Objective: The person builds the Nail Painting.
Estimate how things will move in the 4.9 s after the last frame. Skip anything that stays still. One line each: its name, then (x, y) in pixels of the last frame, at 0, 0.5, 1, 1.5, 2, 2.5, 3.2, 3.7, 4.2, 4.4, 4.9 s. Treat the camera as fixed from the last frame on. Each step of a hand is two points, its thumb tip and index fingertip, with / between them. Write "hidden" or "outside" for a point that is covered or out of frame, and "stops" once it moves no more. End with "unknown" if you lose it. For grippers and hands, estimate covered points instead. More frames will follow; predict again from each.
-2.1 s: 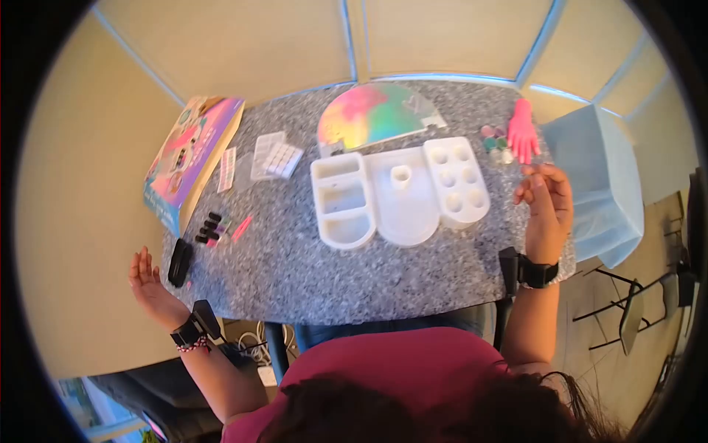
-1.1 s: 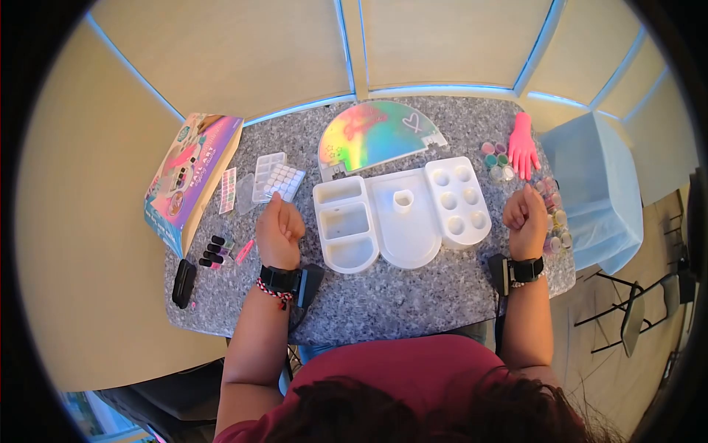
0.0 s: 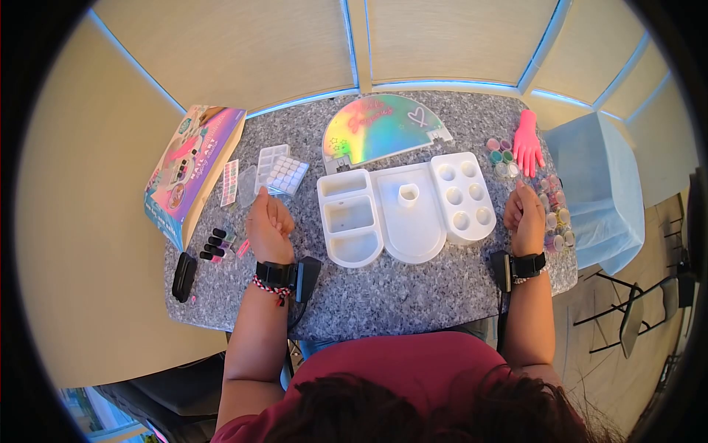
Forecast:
holographic semicircular backboard: (383, 127) (383, 127) (383, 127) (383, 127) (385, 117) (393, 134) (389, 159) stops
pink glitter pot: (492, 144) (492, 144) hidden hidden hidden hidden hidden (493, 144) (448, 178) stops
left hand: (259, 183)/(265, 217) (291, 168)/(305, 179) (298, 142)/(311, 140) (303, 137)/(318, 140) (327, 139)/(333, 138) (322, 165)/(322, 156) (320, 186)/(319, 186) (320, 184)/(322, 170) (310, 179)/(315, 164) (325, 176)/(329, 161) (329, 174)/(333, 160)
right hand: (522, 177)/(520, 202) (536, 157)/(524, 168) (498, 121)/(470, 122) (486, 113)/(458, 125) (467, 126)/(457, 131) (467, 137)/(468, 132) (469, 150)/(464, 148) (488, 144)/(491, 138) (449, 182)/(447, 171) (445, 183)/(442, 173) (505, 144)/(503, 140)

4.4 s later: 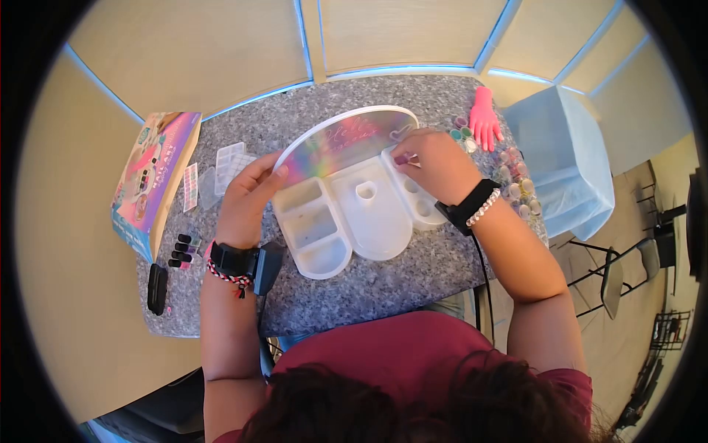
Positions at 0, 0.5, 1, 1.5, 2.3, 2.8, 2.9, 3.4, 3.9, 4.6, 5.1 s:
purple glitter pot: (460, 123) (460, 121) (446, 126) (421, 151) stops
turquoise glitter pot: (455, 135) (455, 135) hidden hidden (423, 175) (412, 184) stops
green glitter pot: (466, 133) (466, 133) (466, 133) (466, 133) (466, 133) (466, 131) (467, 131) (457, 138) (433, 172) stops
silver glitter pot: (459, 146) (459, 146) hidden hidden hidden hidden hidden hidden hidden (440, 192) (425, 204)
right hand: (401, 163)/(398, 153) (461, 121)/(458, 117) (443, 129)/(446, 119) (427, 154)/(424, 142) (429, 177)/(422, 162) (436, 159)/(432, 151) (457, 133)/(454, 127) (455, 144)/(455, 132) (440, 171)/(434, 160) (443, 197)/(439, 182) (442, 195)/(436, 179)

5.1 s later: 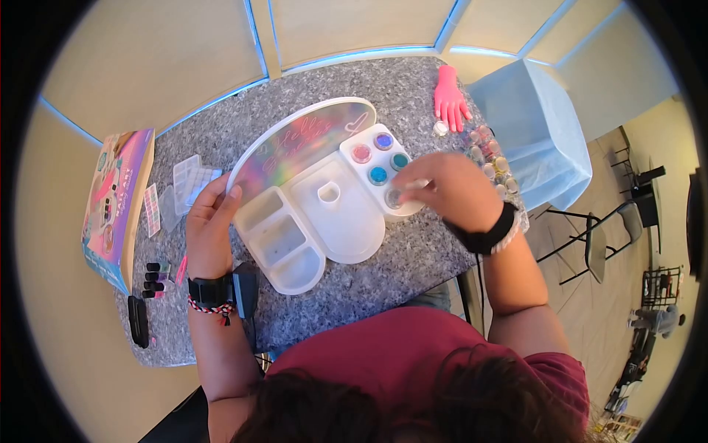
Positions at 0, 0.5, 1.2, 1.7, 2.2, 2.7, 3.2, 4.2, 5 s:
white glitter pot: (440, 128) (440, 135) (425, 174) (418, 186) (415, 197) (424, 206) (421, 209) hidden (411, 219)
light pink nail polish bottle: (153, 293) (153, 293) (153, 293) (153, 293) (153, 293) (153, 293) (153, 293) (153, 292) (244, 256)
left hand: (235, 188)/(237, 172) (235, 188)/(237, 171) (233, 188)/(238, 171) (227, 186)/(226, 164) (150, 281)/(145, 260) (275, 275)/(246, 221) (276, 276)/(247, 220) (150, 293)/(142, 291) (248, 258)/(238, 243)
right hand: (412, 186)/(403, 170) (447, 138)/(439, 129) (430, 174)/(423, 162) (421, 190)/(414, 180) (423, 201)/(416, 186) (428, 210)/(421, 198) (423, 213)/(417, 200) (415, 231)/(404, 190) (396, 234)/(383, 189)

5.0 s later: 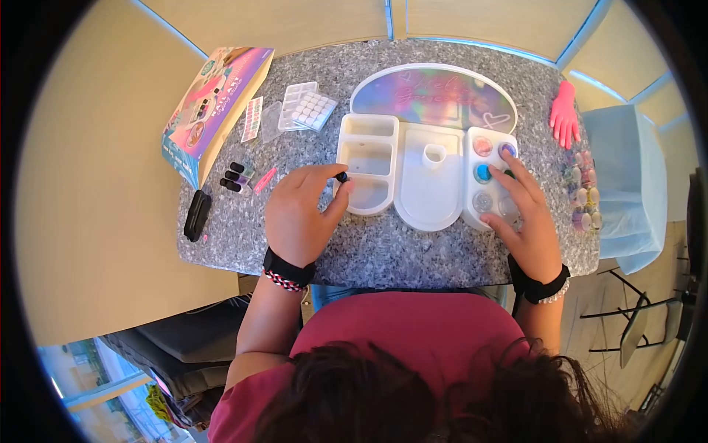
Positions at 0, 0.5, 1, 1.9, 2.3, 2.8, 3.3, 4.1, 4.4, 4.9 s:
pink nail polish bottle: (230, 185) (230, 185) (230, 185) (341, 174) stops
purple nail polish bottle: (236, 177) (236, 177) (236, 177) (236, 177) (236, 177) (236, 177) (228, 169) (351, 176) stops
mint green nail polish bottle: (241, 169) (241, 169) (241, 169) (241, 169) (241, 169) (241, 169) (241, 169) (241, 169) (241, 169) (349, 173)
left hand: (344, 184)/(340, 166) (331, 177)/(319, 147) (220, 189)/(213, 176) (338, 181)/(340, 165) (342, 174)/(341, 159) (230, 169)/(215, 162) (229, 173)/(221, 167) (353, 176)/(347, 152) (247, 160)/(230, 147) (329, 174)/(328, 160)

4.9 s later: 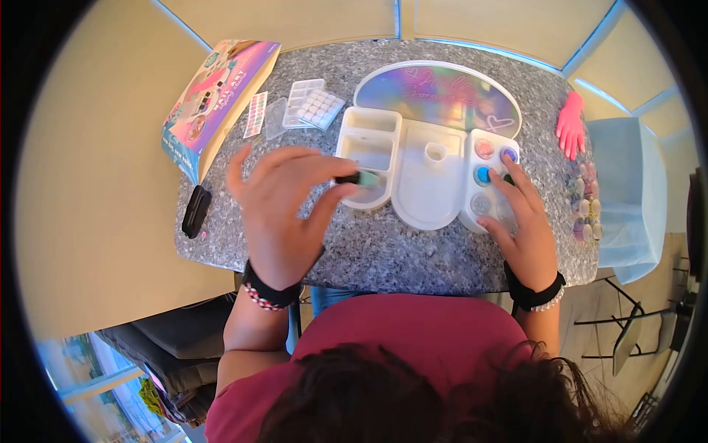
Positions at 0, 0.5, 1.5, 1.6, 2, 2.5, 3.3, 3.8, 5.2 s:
mint green nail polish bottle: (361, 178) (372, 182) (385, 186) stops
white nail polish bottle: (260, 168) (260, 168) (337, 192) (344, 196) (351, 191) (362, 200) stops
thin pink manicure sticks: (261, 183) (261, 183) hidden hidden hidden (275, 177) (382, 206) (381, 201) (417, 205)
left hand: (339, 178)/(339, 164) (379, 183)/(385, 169) (326, 196)/(325, 176) (337, 202)/(338, 183) (340, 196)/(338, 182) (279, 180)/(276, 167) (349, 197)/(327, 158) (333, 187)/(325, 159) (332, 169)/(343, 153)
right hand: (487, 220)/(493, 173) (487, 219)/(492, 171) (489, 219)/(493, 173) (489, 220)/(493, 173) (488, 220)/(493, 172) (496, 211)/(497, 161) (393, 210)/(400, 204) (400, 207)/(412, 195) (604, 224)/(606, 215)

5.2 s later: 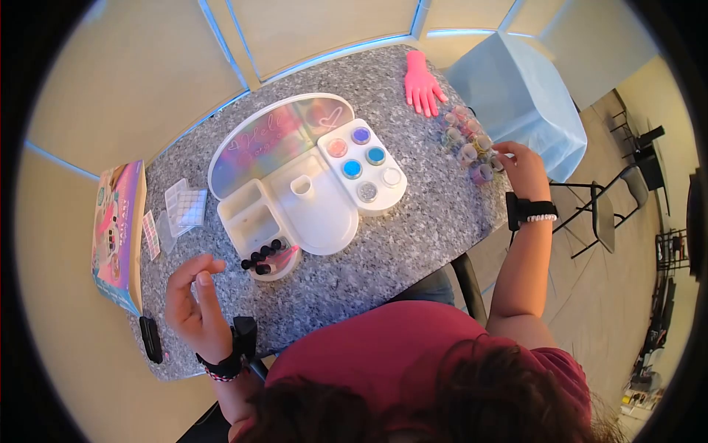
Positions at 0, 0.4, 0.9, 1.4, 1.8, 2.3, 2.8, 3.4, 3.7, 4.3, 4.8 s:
clear jar of green decorations: (497, 163) (505, 155) (389, 216) (362, 223) (340, 219) (336, 216) (339, 227) (368, 246) (366, 243) (350, 237) (342, 235)
clear jar of yellow decorations: (483, 144) (483, 144) (483, 144) (493, 141) (357, 226) (350, 216) (348, 225) (367, 237) (366, 235) (359, 233) (354, 229)
clear jar of pink decorations: hidden hidden hidden hidden hidden hidden hidden (478, 129) (482, 126) (368, 229) (363, 233)
left hand: (203, 269)/(203, 252) (311, 246)/(314, 229) (396, 214)/(395, 199) (354, 221)/(362, 201) (345, 233)/(347, 200) (341, 231)/(341, 195) (344, 231)/(347, 199) (364, 243)/(371, 220) (364, 242)/(370, 215) (367, 251)/(365, 206) (357, 242)/(360, 209)
right hand: (499, 153)/(497, 143) (513, 146)/(515, 141) (479, 151)/(479, 133) (489, 150)/(492, 122) (366, 239)/(357, 228) (359, 228)/(355, 215) (354, 239)/(342, 197) (477, 134)/(473, 106) (483, 124)/(484, 101) (379, 239)/(369, 228) (372, 239)/(364, 230)

